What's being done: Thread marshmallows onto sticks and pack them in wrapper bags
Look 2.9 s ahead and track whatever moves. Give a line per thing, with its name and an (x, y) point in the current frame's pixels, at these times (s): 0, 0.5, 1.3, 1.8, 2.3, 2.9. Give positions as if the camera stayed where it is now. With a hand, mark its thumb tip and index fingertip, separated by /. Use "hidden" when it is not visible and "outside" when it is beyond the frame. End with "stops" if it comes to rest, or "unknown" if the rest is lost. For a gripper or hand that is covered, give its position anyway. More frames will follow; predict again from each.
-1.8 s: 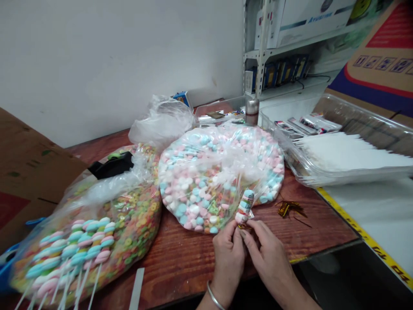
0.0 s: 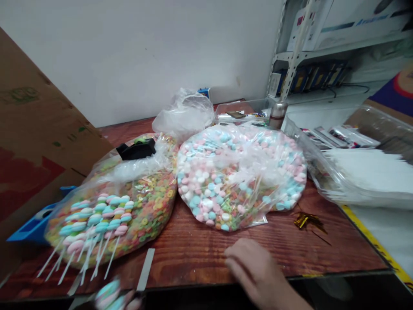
clear printed wrapper bag: (256, 220) (256, 220) (260, 227) (264, 234) (249, 235) (241, 234)
right hand: (230, 260)/(225, 258) (267, 225)/(264, 228) (280, 249)/(272, 248) (281, 245)/(274, 235) (270, 253)/(267, 261) (260, 259)/(257, 239)

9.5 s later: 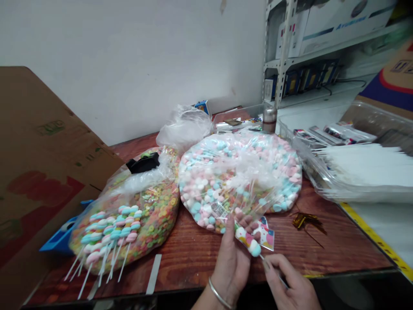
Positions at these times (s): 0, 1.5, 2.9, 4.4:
clear printed wrapper bag: (234, 226) (249, 225) (247, 215) (266, 216)
pastel marshmallow skewer: (245, 239) (249, 226) (247, 217) (265, 219)
left hand: (233, 214)/(241, 215) (257, 233)/(268, 228) (256, 231)/(258, 235) (259, 232)/(263, 235)
right hand: (266, 267)/(262, 273) (264, 245)/(260, 244) (305, 238)/(303, 236) (267, 237)/(264, 243)

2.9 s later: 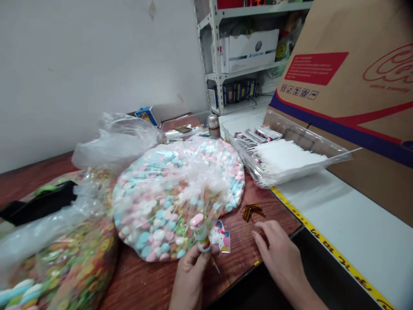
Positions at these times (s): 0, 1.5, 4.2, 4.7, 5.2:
clear printed wrapper bag: (201, 232) (219, 227) hidden hidden hidden
pastel marshmallow skewer: (202, 235) (219, 230) hidden hidden hidden
clear printed wrapper bag: hidden hidden (212, 263) (212, 263) (212, 251)
right hand: (253, 234)/(252, 232) (222, 249)/(221, 256) outside (272, 225)/(269, 206) (233, 243)/(228, 245)

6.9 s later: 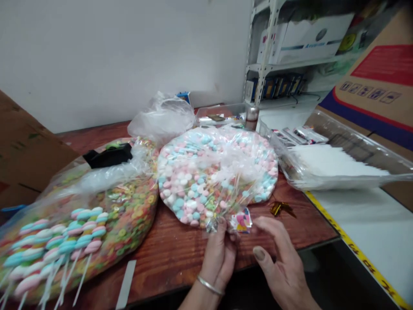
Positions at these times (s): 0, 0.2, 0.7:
right hand: (258, 246)/(257, 224) (252, 244)/(248, 224) (245, 238)/(235, 231)

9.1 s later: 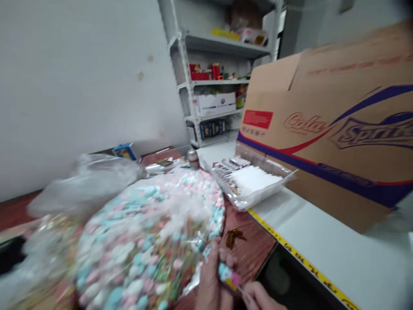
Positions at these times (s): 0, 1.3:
clear printed wrapper bag: (223, 270) (219, 256)
pastel marshmallow skewer: (225, 273) (221, 259)
left hand: (220, 243)/(221, 243) (234, 268)/(237, 272)

